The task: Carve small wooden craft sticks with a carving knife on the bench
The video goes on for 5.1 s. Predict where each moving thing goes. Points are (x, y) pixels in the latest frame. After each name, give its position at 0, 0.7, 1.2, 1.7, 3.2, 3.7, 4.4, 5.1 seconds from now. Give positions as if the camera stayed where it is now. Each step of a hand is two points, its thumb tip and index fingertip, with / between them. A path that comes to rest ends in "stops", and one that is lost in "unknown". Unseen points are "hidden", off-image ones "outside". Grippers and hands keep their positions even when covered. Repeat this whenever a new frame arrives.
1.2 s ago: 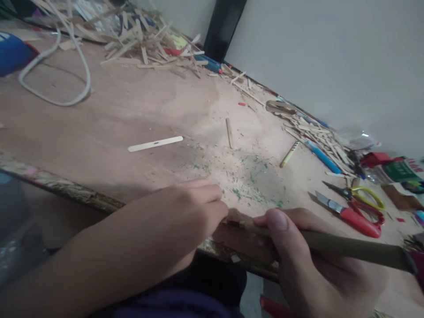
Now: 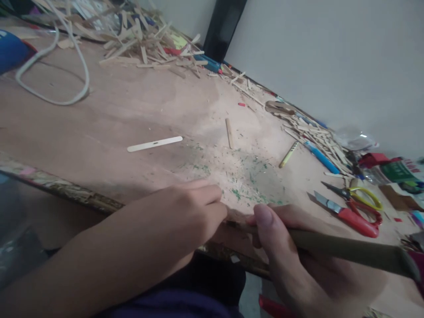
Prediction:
wooden-handled carving knife: (318, 243) (319, 248) (318, 248) (317, 246) (318, 256) (321, 259) (318, 257) (314, 258)
left hand: (190, 224)/(210, 237) (190, 221)/(206, 240) (193, 223)/(206, 239) (194, 222)/(207, 238) (202, 218)/(208, 241) (198, 216)/(207, 243) (194, 217)/(205, 243) (192, 218)/(205, 242)
right hand: (246, 204)/(249, 237) (249, 206)/(253, 246) (253, 208)/(253, 247) (257, 207)/(250, 239) (253, 208)/(249, 232) (256, 208)/(252, 239) (251, 216)/(250, 241) (254, 213)/(248, 232)

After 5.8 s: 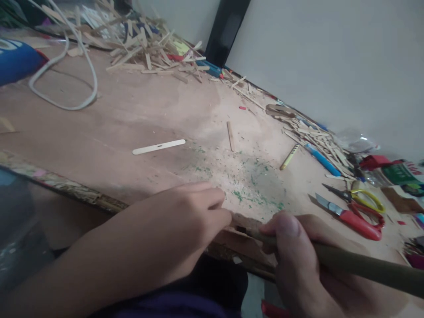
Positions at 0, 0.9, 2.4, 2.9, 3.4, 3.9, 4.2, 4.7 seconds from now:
wooden-handled carving knife: (328, 257) (329, 242) (288, 258) (285, 255) (282, 252) (280, 250) (279, 252) (276, 255)
small wooden craft stick: (233, 226) (228, 222) (225, 231) (227, 231) (226, 231) (225, 231) (224, 231) (221, 229)
left hand: (201, 224)/(215, 241) (203, 223)/(209, 243) (199, 215)/(208, 240) (205, 218)/(209, 242) (209, 219)/(209, 242) (209, 220)/(210, 242) (208, 217)/(209, 242) (215, 242)/(204, 253)
right hand: (267, 213)/(268, 251) (272, 206)/(268, 235) (273, 250)/(244, 243) unknown

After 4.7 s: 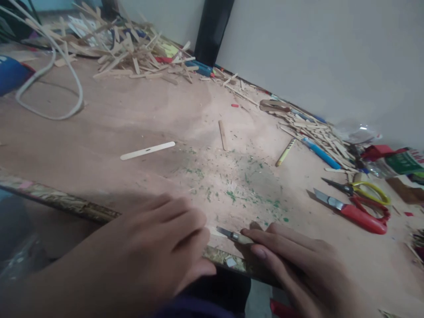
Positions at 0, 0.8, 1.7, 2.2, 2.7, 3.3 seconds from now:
wooden-handled carving knife: (272, 256) (271, 249) (299, 240) (305, 238) (300, 239) (292, 242)
small wooden craft stick: (213, 231) (213, 232) (219, 218) stops
left hand: (206, 246)/(197, 256) (191, 241)/(193, 270) (172, 213)/(202, 230) (191, 208)/(202, 224) (184, 215)/(203, 232) (182, 219)/(197, 236)
right hand: (254, 243)/(231, 237) (258, 245)/(237, 228) (281, 231)/(262, 220) (281, 221)/(284, 226) unknown

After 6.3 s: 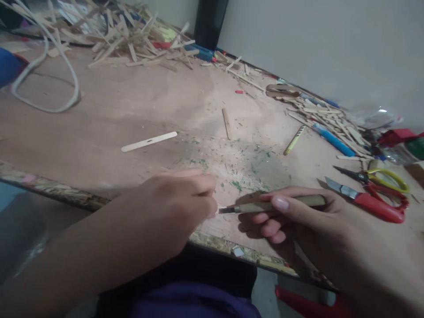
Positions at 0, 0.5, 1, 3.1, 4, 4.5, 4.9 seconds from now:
wooden-handled carving knife: (273, 206) (279, 209) (285, 213) hidden (286, 202) (308, 218) (293, 228)
left hand: (191, 204)/(204, 225) (197, 204)/(196, 226) (190, 200)/(189, 230) (196, 206)/(201, 222) (192, 210)/(198, 218) (195, 209)/(201, 226) (196, 210)/(193, 225)

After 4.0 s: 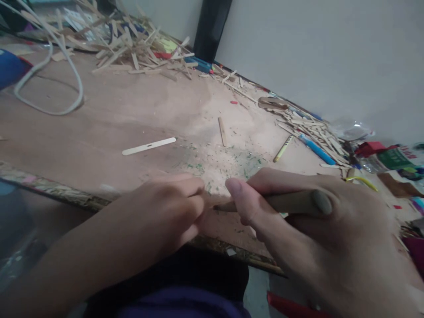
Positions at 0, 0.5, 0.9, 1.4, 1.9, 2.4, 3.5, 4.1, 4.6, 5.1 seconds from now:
wooden-handled carving knife: (272, 204) (289, 217) (277, 226) (277, 203) (268, 203) (288, 213) hidden (279, 210) (275, 212) (285, 221)
right hand: (231, 182)/(258, 233) (248, 181)/(257, 235) (230, 198)/(255, 254) (248, 186)/(258, 220) (254, 190)/(254, 205) (262, 186)/(258, 217) unknown

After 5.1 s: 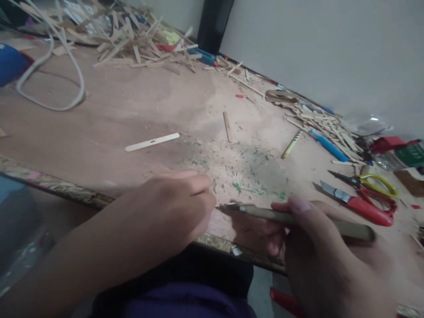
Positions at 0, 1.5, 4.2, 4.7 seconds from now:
wooden-handled carving knife: (298, 221) (294, 211) hidden (281, 228)
small wooden craft stick: (218, 207) (219, 206) (222, 214) (220, 221)
left hand: (199, 208)/(199, 222) (195, 211)/(198, 223) (195, 205)/(204, 225) (191, 210)/(199, 234)
right hand: (279, 194)/(271, 211) (246, 186)/(264, 242) unknown

